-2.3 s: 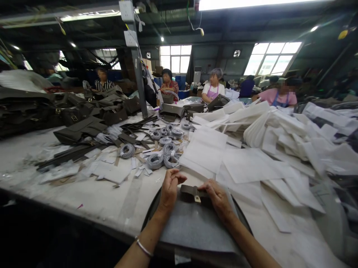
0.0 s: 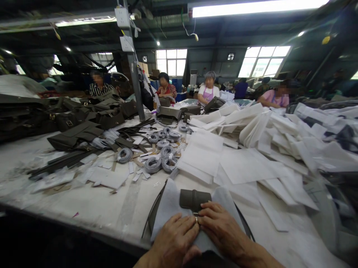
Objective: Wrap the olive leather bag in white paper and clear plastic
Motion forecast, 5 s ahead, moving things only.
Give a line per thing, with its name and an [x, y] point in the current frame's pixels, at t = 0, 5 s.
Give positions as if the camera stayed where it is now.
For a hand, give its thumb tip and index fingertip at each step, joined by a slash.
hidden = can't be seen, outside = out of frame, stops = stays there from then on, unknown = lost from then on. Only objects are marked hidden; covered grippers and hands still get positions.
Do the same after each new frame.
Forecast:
thin white wrapping sheet: [175, 210] [170, 193]
left hand: [202, 255]/[203, 228] [199, 236]/[209, 227]
right hand: [201, 227]/[195, 227] [344, 141]/[350, 116]

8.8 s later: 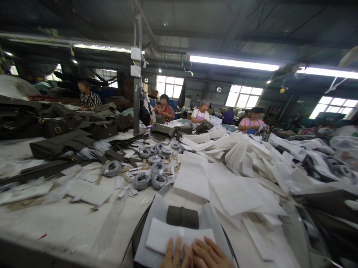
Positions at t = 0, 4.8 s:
right hand: [200, 261]/[193, 258] [287, 255]/[284, 257]

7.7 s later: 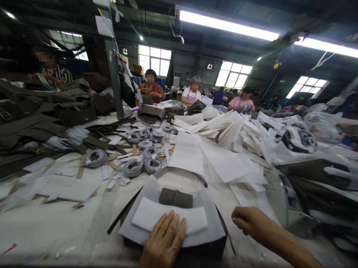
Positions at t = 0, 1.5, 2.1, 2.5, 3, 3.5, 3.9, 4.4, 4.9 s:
clear plastic tape strip: hidden [213, 222] [203, 240] [212, 251] [205, 248] [209, 252] [208, 248] [208, 254] [209, 242]
left hand: [174, 241]/[186, 223] [182, 240]/[190, 222] [188, 243]/[194, 224] [191, 244]/[201, 224] [189, 245]/[205, 229] [191, 247]/[204, 231] [189, 245]/[203, 228] [189, 244]/[202, 228] [191, 247]/[202, 232]
right hand: [233, 220]/[235, 227] [208, 217]/[200, 209] [213, 241]/[202, 240] outside outside/[223, 263] outside outside outside [222, 255]/[223, 266]

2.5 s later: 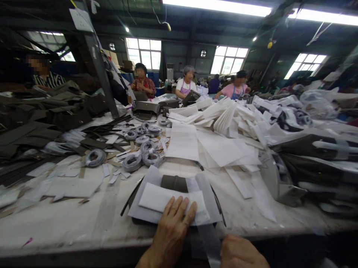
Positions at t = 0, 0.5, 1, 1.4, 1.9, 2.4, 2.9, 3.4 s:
clear plastic tape strip: [205, 225] [201, 224] [205, 227] [203, 223] [201, 227] [202, 217] [197, 215] [200, 215]
left hand: [188, 222]/[196, 204] [185, 223]/[199, 208] [188, 224]/[199, 210] [186, 222]/[198, 208] [186, 222]/[197, 207] [187, 224]/[197, 210] [189, 228]/[195, 224] [187, 226]/[195, 225]
right hand: outside [224, 241]/[216, 233] [208, 252]/[199, 246] [204, 253]/[199, 244] outside [213, 227]/[215, 235] [195, 260]/[198, 260] [223, 229]/[199, 211]

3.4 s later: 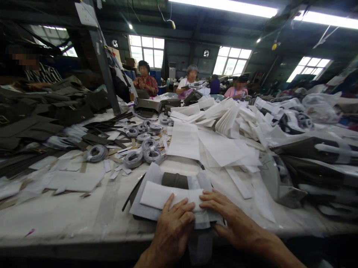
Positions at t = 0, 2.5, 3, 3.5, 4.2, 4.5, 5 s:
clear plastic tape strip: [200, 213] hidden hidden [199, 205] [196, 225] [198, 228] [198, 222]

